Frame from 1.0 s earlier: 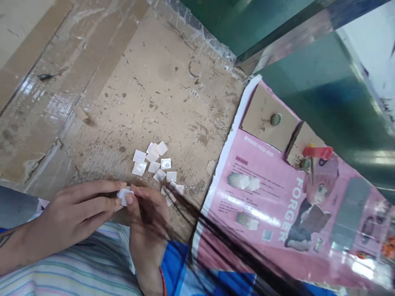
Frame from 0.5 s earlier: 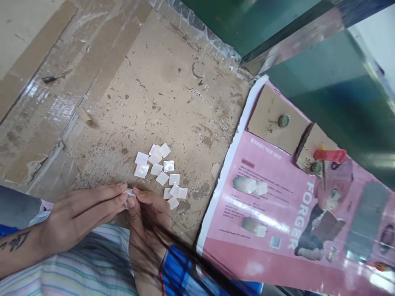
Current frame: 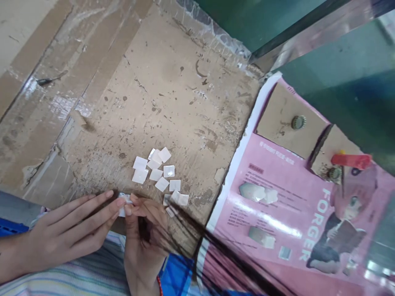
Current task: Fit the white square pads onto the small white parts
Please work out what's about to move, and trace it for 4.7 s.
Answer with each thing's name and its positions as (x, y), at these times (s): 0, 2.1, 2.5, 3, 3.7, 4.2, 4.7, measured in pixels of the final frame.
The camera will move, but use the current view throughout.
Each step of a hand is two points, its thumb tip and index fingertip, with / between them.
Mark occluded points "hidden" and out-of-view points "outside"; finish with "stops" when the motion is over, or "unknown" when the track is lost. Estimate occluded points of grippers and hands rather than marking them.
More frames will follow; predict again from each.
white square pad: (124, 206) (121, 210) (121, 208) (121, 207) (117, 205) (116, 207) (114, 209)
left hand: (95, 221)/(123, 214) (89, 204)/(108, 203) (98, 214)/(116, 207) (94, 209)/(117, 209) (102, 216)/(104, 199) (116, 194)/(117, 204) (109, 193)/(112, 199)
right hand: (125, 207)/(125, 212) (139, 205)/(128, 198) (129, 229)/(127, 214) (130, 221)/(123, 205) (122, 219)/(127, 206) (131, 204)/(119, 211) (131, 208)/(120, 202)

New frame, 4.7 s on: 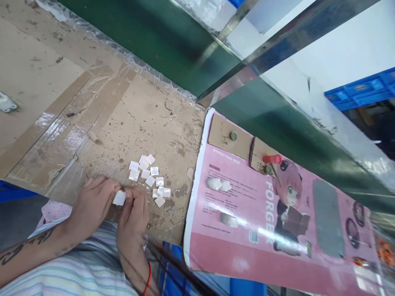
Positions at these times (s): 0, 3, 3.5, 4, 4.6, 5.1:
white square pad: (119, 198) (121, 236) (121, 230) (136, 225) (127, 210) (125, 209)
left hand: (116, 185)/(116, 195) (114, 230)/(112, 228) (116, 226)/(107, 225) (120, 206)/(129, 196) (119, 210)/(126, 199) (117, 212)/(127, 203)

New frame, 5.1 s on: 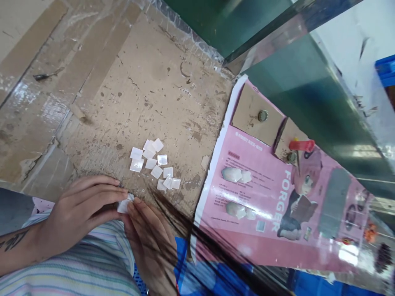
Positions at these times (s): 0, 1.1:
left hand: (114, 208)/(126, 198) (121, 204)/(127, 199)
right hand: (132, 217)/(127, 205) (122, 222)/(122, 204)

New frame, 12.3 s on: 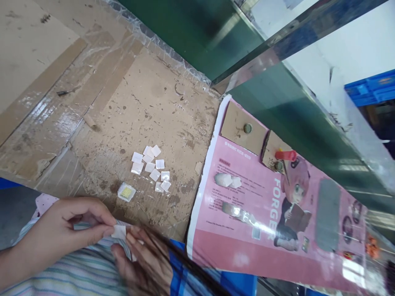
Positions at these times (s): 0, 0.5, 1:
white square pad: (119, 232) (141, 213) (126, 217)
left hand: (110, 224)/(108, 228) (123, 191)/(131, 177) (115, 222)/(120, 216)
right hand: (109, 252)/(116, 233) (145, 213)/(140, 207) (129, 216)/(127, 218)

